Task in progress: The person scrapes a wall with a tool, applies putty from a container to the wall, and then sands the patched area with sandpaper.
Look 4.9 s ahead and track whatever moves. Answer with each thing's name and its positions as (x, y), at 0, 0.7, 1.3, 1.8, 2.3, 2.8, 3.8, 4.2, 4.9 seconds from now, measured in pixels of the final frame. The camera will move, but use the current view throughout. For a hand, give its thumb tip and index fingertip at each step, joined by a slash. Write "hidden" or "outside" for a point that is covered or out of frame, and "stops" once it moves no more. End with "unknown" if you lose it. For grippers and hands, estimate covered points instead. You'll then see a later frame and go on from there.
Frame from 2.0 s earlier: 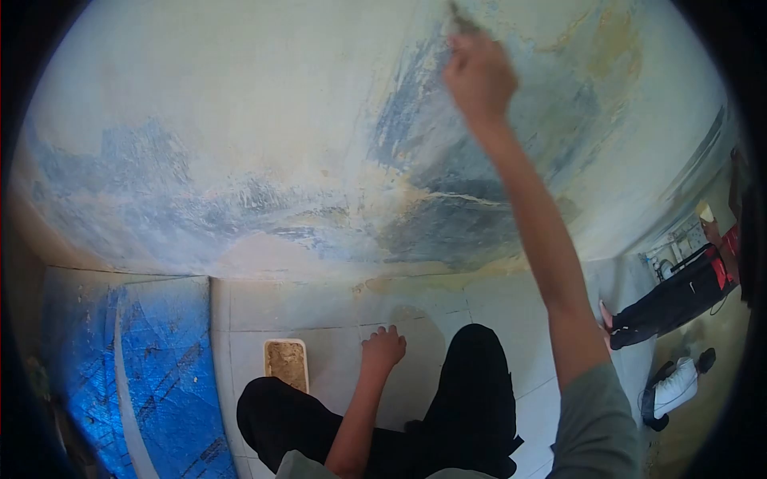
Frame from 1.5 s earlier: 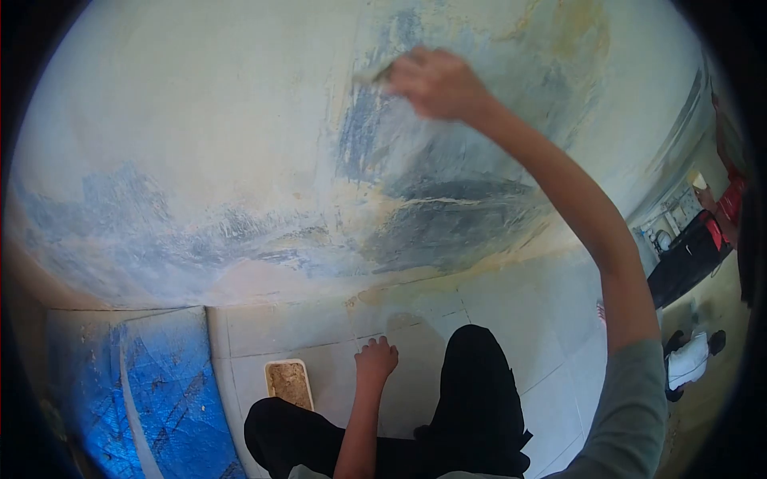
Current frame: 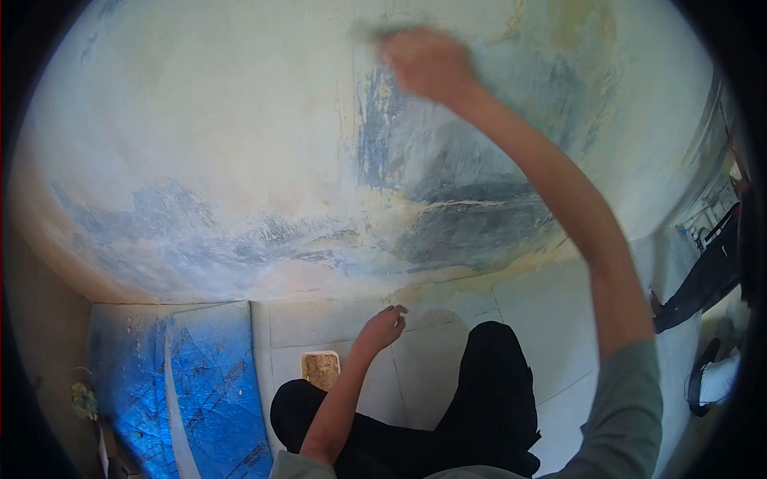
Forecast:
folded piece of sandpaper: (379, 34) (379, 97) (394, 66) (403, 98) (450, 221) (377, 209) (367, 177) (356, 127) (383, 72)
left hand: (399, 321)/(403, 313) (391, 316)/(394, 309) (400, 312)/(403, 304) (400, 312)/(402, 303) (393, 304)/(395, 297) (405, 304)/(407, 296) (410, 310)/(411, 303) (410, 306)/(412, 299) (404, 303)/(406, 295)
right hand: (411, 44)/(404, 43) (413, 86)/(407, 82) (413, 89)/(404, 87) (417, 110)/(420, 110) (429, 234)/(432, 230) (386, 221)/(382, 217) (383, 185)/(381, 183) (373, 150)/(368, 149) (381, 101)/(379, 102)

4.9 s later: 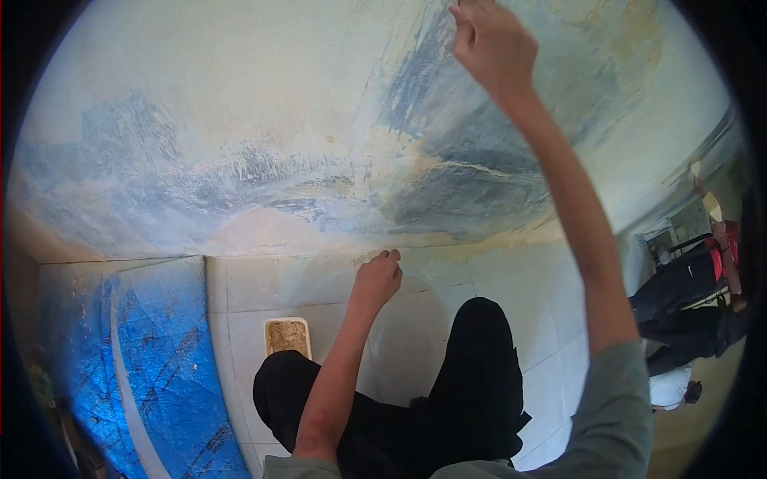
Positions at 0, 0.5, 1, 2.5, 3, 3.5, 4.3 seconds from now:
folded piece of sandpaper: (457, 5) (417, 61) (415, 62) (379, 232) (382, 237) (380, 241) (381, 248)
left hand: (396, 268)/(397, 260) (390, 270)/(390, 261) (400, 270)/(399, 262) (377, 230)/(375, 230) (378, 231)/(375, 227) (369, 228)/(373, 220) (373, 233)/(367, 222)
right hand: (442, 34)/(439, 34) (449, 66)/(434, 62) (453, 66)/(442, 65) (386, 237)/(381, 237) (389, 230)/(384, 235) (390, 239)/(378, 238) (390, 246)/(378, 233)

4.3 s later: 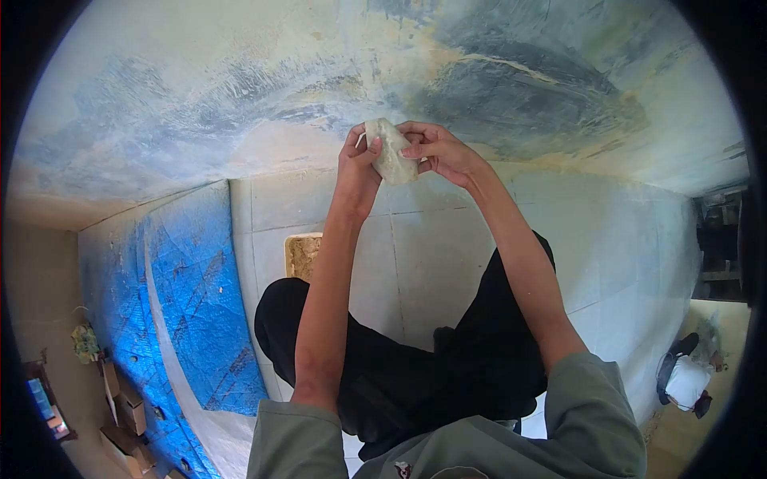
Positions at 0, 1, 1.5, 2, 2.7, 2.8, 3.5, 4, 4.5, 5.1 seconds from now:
folded piece of sandpaper: (392, 152) (379, 152) outside outside hidden hidden hidden hidden hidden hidden
left hand: (381, 136)/(376, 123) (364, 132)/(349, 117) (329, 139)/(339, 127) (328, 146)/(335, 132) (328, 147)/(336, 137) (327, 146)/(336, 136) (332, 148)/(340, 138) (336, 153)/(341, 141) stops
right hand: (401, 150)/(389, 136) (384, 153)/(384, 131) outside outside unknown

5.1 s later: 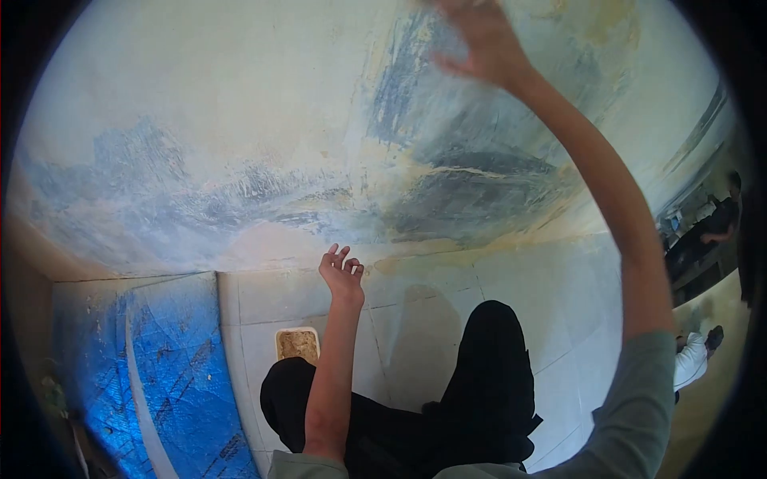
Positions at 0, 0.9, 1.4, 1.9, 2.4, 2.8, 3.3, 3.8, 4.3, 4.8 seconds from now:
folded piece of sandpaper: hidden hidden (418, 58) (401, 84) hidden hidden hidden (420, 169) (395, 204) (390, 226)
left hand: (333, 252)/(336, 244) (332, 253)/(333, 243) (326, 255)/(328, 246) (333, 254)/(335, 245) (335, 252)/(342, 245) (339, 256)/(342, 248) (338, 262)/(337, 253) (370, 246)/(369, 221) (384, 240)/(374, 221) (358, 241)/(350, 230)
right hand: (437, 57)/(414, 15) (426, 24)/outside (440, 100)/(415, 57) (403, 136)/(398, 100) (395, 166)/(392, 133) (413, 171)/(438, 139) (399, 200)/(410, 162) (401, 201)/(414, 167) (383, 219)/(405, 192) (384, 219)/(384, 222)

